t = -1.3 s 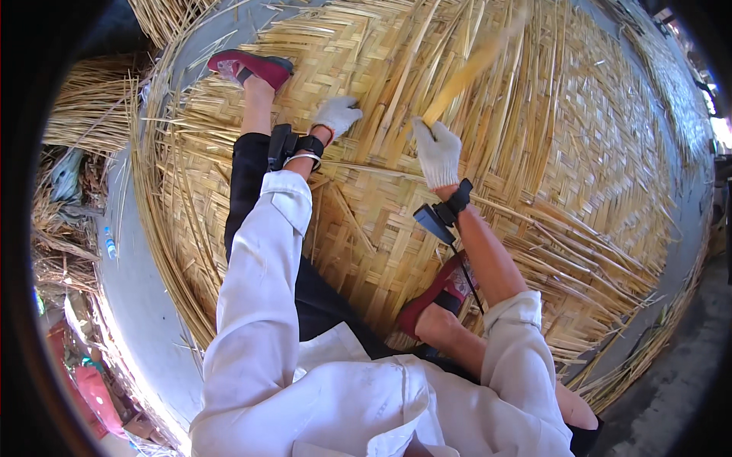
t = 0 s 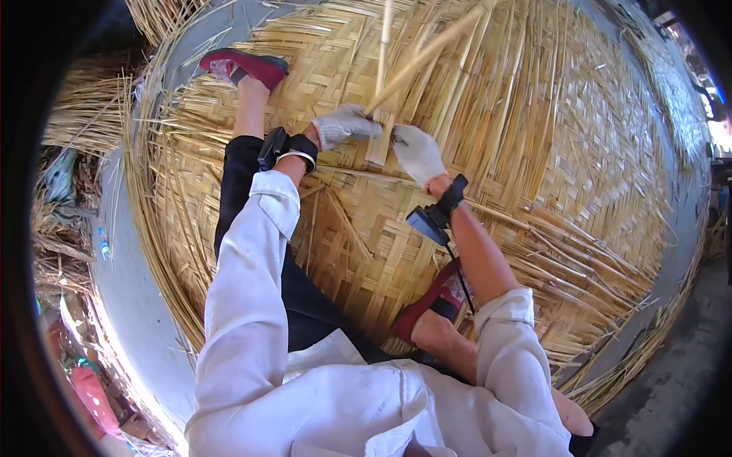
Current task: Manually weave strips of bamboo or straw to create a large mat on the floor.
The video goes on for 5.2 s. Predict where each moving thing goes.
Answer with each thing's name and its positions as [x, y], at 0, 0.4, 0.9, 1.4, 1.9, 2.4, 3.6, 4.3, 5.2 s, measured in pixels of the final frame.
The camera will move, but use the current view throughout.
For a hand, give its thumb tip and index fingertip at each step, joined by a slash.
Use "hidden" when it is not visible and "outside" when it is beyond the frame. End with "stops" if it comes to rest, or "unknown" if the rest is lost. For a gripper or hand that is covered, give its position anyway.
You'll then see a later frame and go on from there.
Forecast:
long flat bamboo strip: [423, 57] [279, 111] [245, 108] [245, 108] [245, 108] [245, 108] hidden hidden hidden
bundle of long bamboo strips: [149, 228] [149, 228] [149, 228] [160, 246] [170, 292] [184, 311] [202, 322] stops
thin bamboo offcut: hidden hidden hidden hidden hidden hidden [182, 295] [131, 343] hidden
left hand: [382, 129]/[385, 125] [259, 96]/[266, 91] [177, 221]/[171, 215] [197, 303]/[196, 304] [190, 312]/[191, 310] [189, 336]/[187, 334] [199, 335]/[183, 332] [142, 394]/[144, 395] [220, 345]/[216, 346]
right hand: [400, 138]/[396, 130] [391, 152]/[394, 139] [475, 149]/[475, 136] [657, 156]/[656, 154] [537, 313]/[535, 296] [499, 382]/[489, 370] [517, 342]/[508, 315] [519, 342]/[506, 327] [513, 356]/[503, 344]

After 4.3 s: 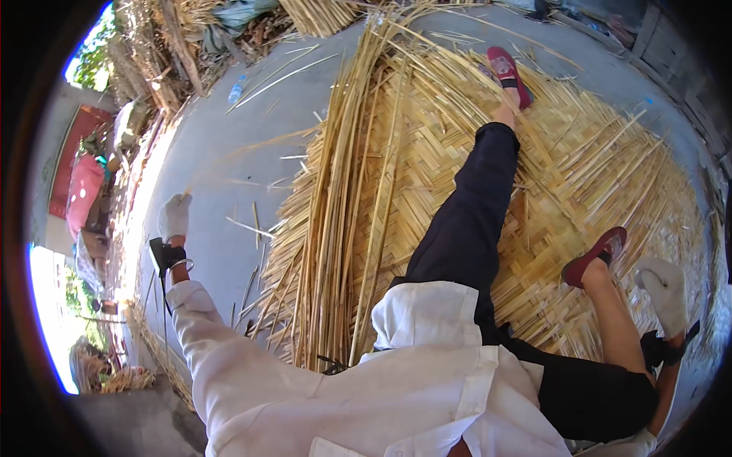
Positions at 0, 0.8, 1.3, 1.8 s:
left hand: [193, 195]/[190, 200] [314, 236]/[306, 235] [319, 239]/[314, 241] [427, 154]/[433, 142]
right hand: [648, 276]/[641, 271] [640, 292]/[637, 283] [639, 291]/[636, 282] [670, 290]/[677, 259]

